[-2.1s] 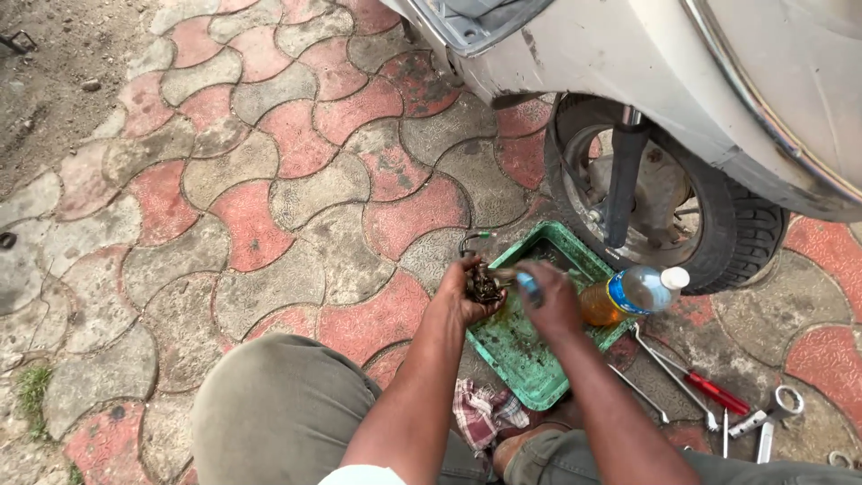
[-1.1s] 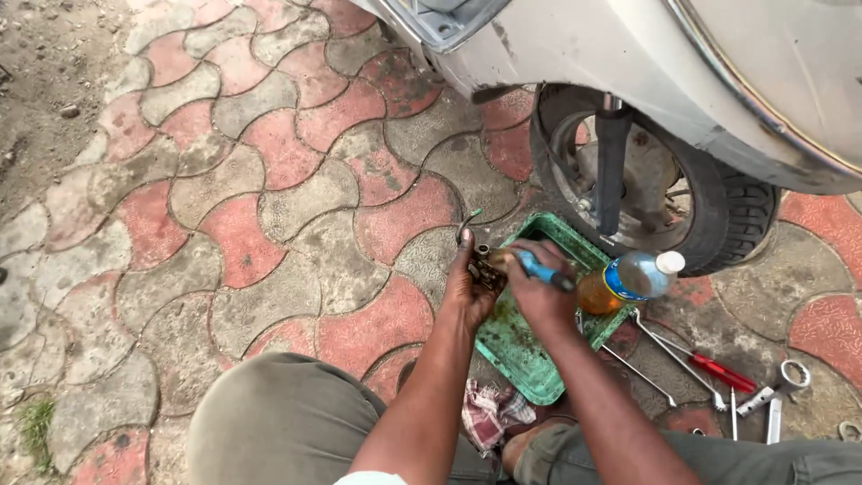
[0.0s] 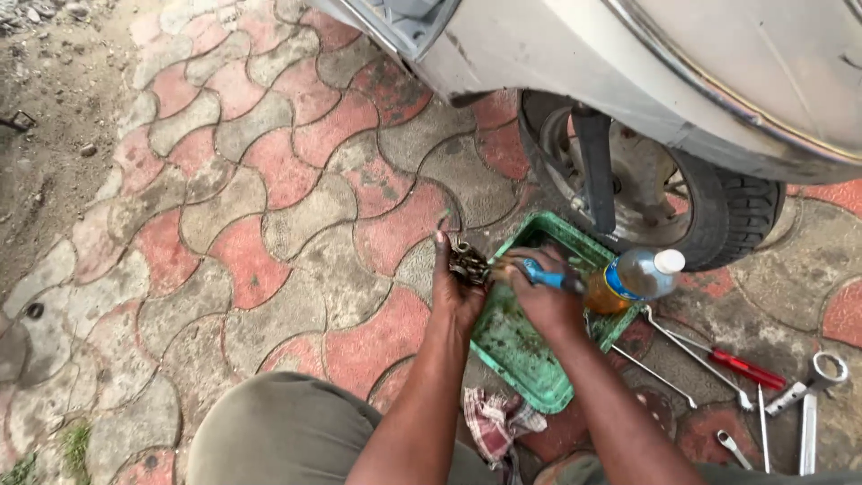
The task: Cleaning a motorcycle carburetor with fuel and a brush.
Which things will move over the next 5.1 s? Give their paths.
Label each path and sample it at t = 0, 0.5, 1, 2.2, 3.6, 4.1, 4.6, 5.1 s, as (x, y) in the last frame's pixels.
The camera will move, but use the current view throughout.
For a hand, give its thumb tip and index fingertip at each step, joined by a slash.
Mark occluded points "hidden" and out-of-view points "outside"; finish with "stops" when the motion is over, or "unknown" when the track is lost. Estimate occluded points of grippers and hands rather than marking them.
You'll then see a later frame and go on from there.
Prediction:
blue-handled paintbrush: (536, 275) (489, 272) (508, 263) (531, 266) (527, 260) (504, 289) (546, 278) (544, 289)
left hand: (437, 229)/(460, 243) (448, 239)/(478, 241) (454, 226)/(475, 233) (450, 250)/(481, 256) (443, 258)/(472, 258) (431, 249)/(474, 247) (439, 241)/(458, 245) (473, 231)/(488, 237)
right hand: (507, 268)/(509, 259) (488, 265)/(484, 253) (503, 264)/(508, 269) (519, 280)/(514, 272) (500, 269)/(499, 257) (498, 274)/(488, 264) (511, 288)/(515, 283) (607, 290)/(645, 293)

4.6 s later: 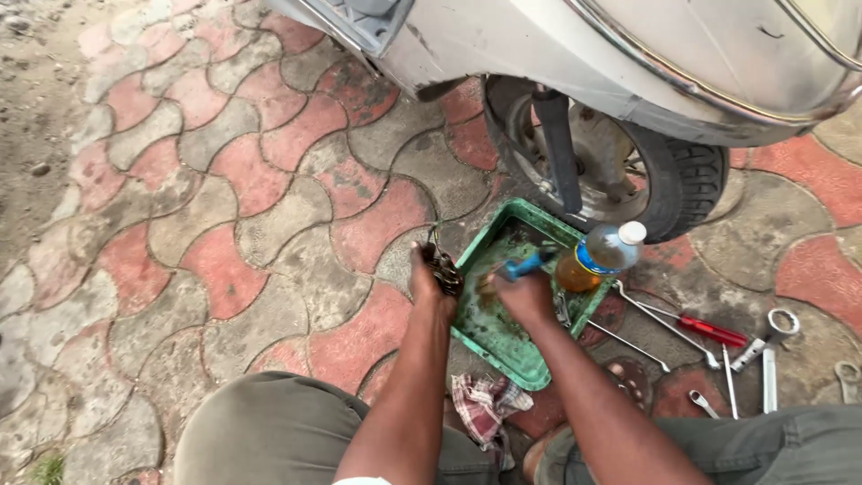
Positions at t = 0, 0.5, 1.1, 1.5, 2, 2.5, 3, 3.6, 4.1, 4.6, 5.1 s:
metal carburetor: (443, 272) (459, 261) (455, 269) (455, 269) (457, 272) (457, 272) (457, 268) (462, 283) (453, 277) (459, 267) (459, 270)
plastic fuel bottle with blue label: (595, 257) (595, 257) (553, 217) (540, 372) (552, 364) (552, 348) (569, 344) (581, 352) (576, 350) (572, 345) (569, 341)
left hand: (413, 241)/(432, 243) (446, 228)/(460, 234) (437, 251)/(457, 253) (442, 250)/(457, 253) (453, 253)/(464, 257) (445, 248)/(460, 255) (459, 254)/(445, 245) (460, 266)/(468, 271) (450, 243)/(459, 258) (446, 240)/(469, 251) (446, 243)/(466, 254)
right hand: (487, 282)/(491, 277) (579, 277)/(614, 278) (555, 248)/(583, 162) (507, 364)/(526, 304) (513, 353)/(534, 293) (520, 340)/(535, 296) (536, 347)/(545, 290) (545, 353)/(544, 293) (545, 347)/(541, 292) (538, 345)/(539, 284) (537, 345)/(541, 278)

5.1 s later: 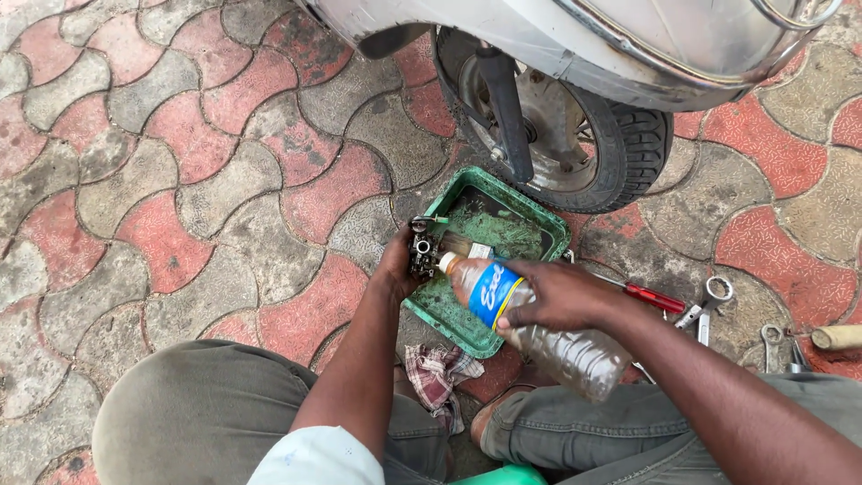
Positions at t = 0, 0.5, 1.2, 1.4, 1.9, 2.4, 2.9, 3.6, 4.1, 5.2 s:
metal carburetor: (426, 251) (425, 249) (428, 243) (434, 253) (413, 255) (415, 254) (415, 260) (404, 237) (417, 246) (428, 256)
blue-handled paintbrush: (486, 253) (486, 253) (486, 253) (486, 253) (484, 261) (450, 235) (460, 263) (432, 249) (443, 249) (432, 253)
plastic fuel bottle with blue label: (529, 321) (535, 321) (548, 217) (534, 228) (543, 223) stops
left hand: (413, 223)/(433, 234) (411, 225)/(430, 236) (410, 213)/(431, 228) (410, 216)/(432, 232) (389, 225)/(396, 242) (394, 223)/(406, 236) (396, 236)/(406, 254) (382, 212)/(405, 205) (392, 219)/(417, 232) (416, 218)/(410, 232)
right hand: (498, 325)/(505, 258) (506, 334)/(506, 269) (537, 246)/(551, 193) (524, 240)/(555, 199) (526, 283)/(544, 265) (441, 239)/(451, 227) (454, 263)/(462, 257) (430, 252)/(427, 242) (426, 238)/(428, 223) (434, 258)/(430, 241)

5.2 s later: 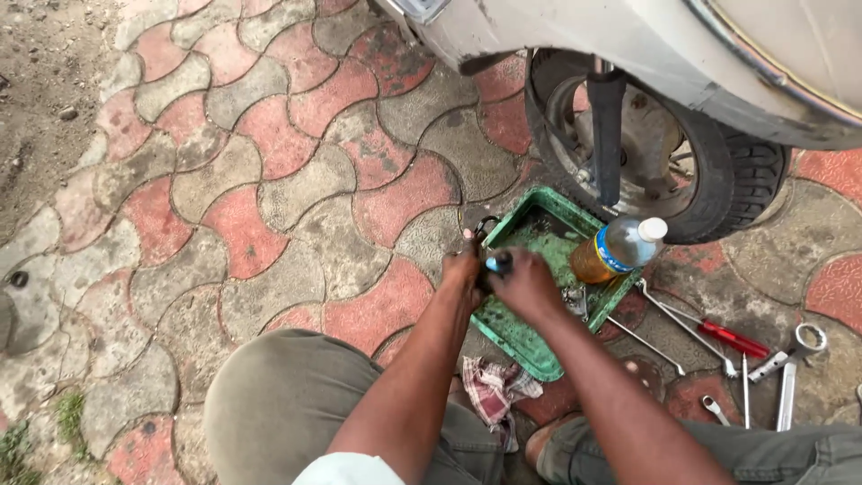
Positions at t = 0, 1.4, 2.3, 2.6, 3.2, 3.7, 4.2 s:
metal carburetor: (481, 263) (482, 252) (493, 238) (474, 233) (485, 238) (496, 266) (505, 267)
blue-handled paintbrush: (497, 263) (530, 243) (542, 263) (535, 270) (627, 237) (537, 287) (550, 270)
left hand: (474, 224)/(464, 237) (469, 219)/(494, 227) (458, 187)/(491, 221) (456, 192)/(473, 217) (460, 195)/(489, 209) (477, 227)/(500, 247) (482, 233)/(506, 255)
right hand: (493, 267)/(490, 250) (511, 254)/(509, 243) (520, 266)/(525, 265) (507, 280)/(517, 281) (556, 247)/(550, 227) (526, 264)/(512, 242) (528, 249)/(520, 230)

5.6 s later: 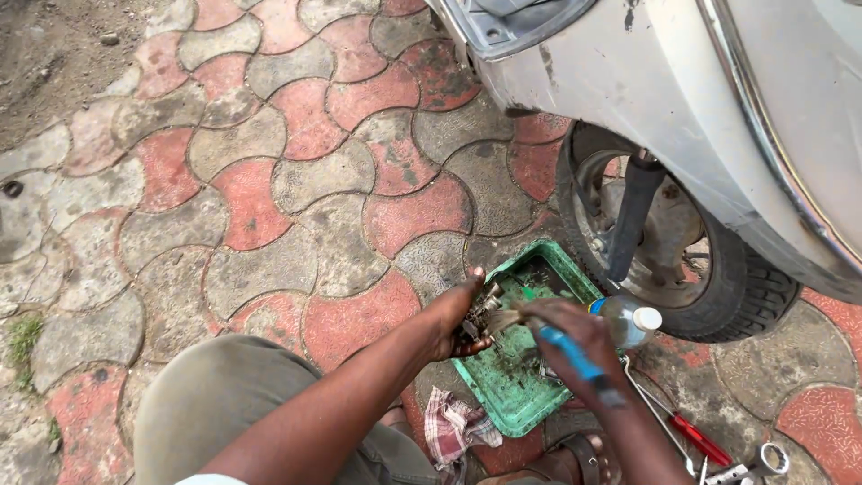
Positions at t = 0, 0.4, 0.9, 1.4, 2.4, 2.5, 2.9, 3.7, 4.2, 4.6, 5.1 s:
metal carburetor: (481, 313) (482, 314) (477, 310) (480, 299) (487, 304) (482, 304) (483, 303) (487, 336) stops
blue-handled paintbrush: (559, 344) (562, 348) (519, 369) (544, 367) (529, 366) (520, 352) (570, 335) (585, 351) (531, 359) (551, 350) (525, 360)
left hand: (474, 274)/(497, 296) (474, 271)/(494, 299) (464, 263)/(485, 290) (462, 260)/(472, 281) (470, 270)/(489, 293) (465, 266)/(487, 286) (458, 266)/(483, 286) (491, 280)/(506, 314) (498, 292)/(511, 322) (500, 307)/(511, 334) (510, 300)/(514, 326)

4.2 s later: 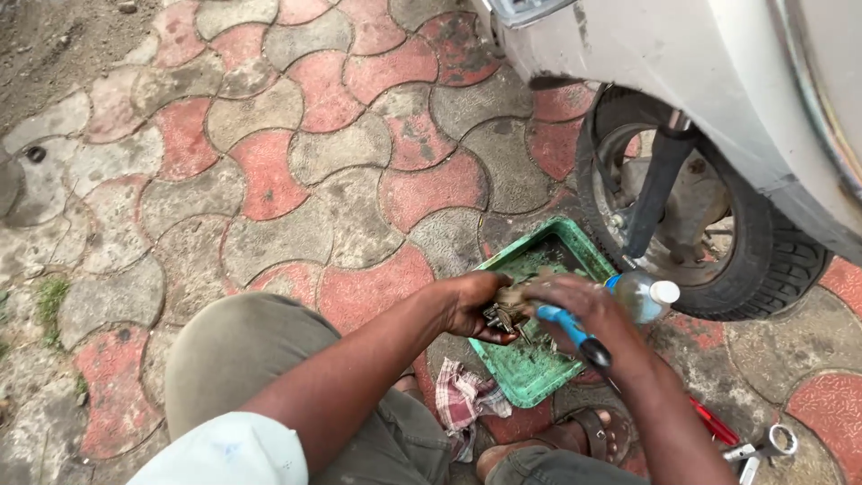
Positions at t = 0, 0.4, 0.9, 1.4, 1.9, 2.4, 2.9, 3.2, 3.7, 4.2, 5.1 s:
metal carburetor: (502, 314) (500, 315) (500, 313) (496, 263) (512, 275) (548, 311) (540, 332) (543, 330) (555, 334) (550, 350) (584, 338)
blue-handled paintbrush: (558, 319) (579, 311) (550, 322) (588, 321) (667, 337) stops
left hand: (511, 268)/(524, 298) (513, 283)/(524, 310) (524, 275)/(528, 301) (508, 248)/(508, 255) (514, 252)/(519, 260) (547, 282)/(557, 283) (532, 320)/(551, 309) (535, 322)/(544, 317) (540, 327)/(547, 315) (528, 361)/(536, 336) (553, 347)/(580, 330)
right hand: (539, 316)/(519, 294) (543, 306)/(532, 283) (534, 312)/(522, 288) (556, 314)/(552, 318) (531, 318)/(519, 309) (582, 287)/(561, 279) (568, 291)/(561, 294) (563, 291)/(561, 292) (569, 290)/(563, 290) (547, 308)/(546, 304) (582, 293)/(567, 297)

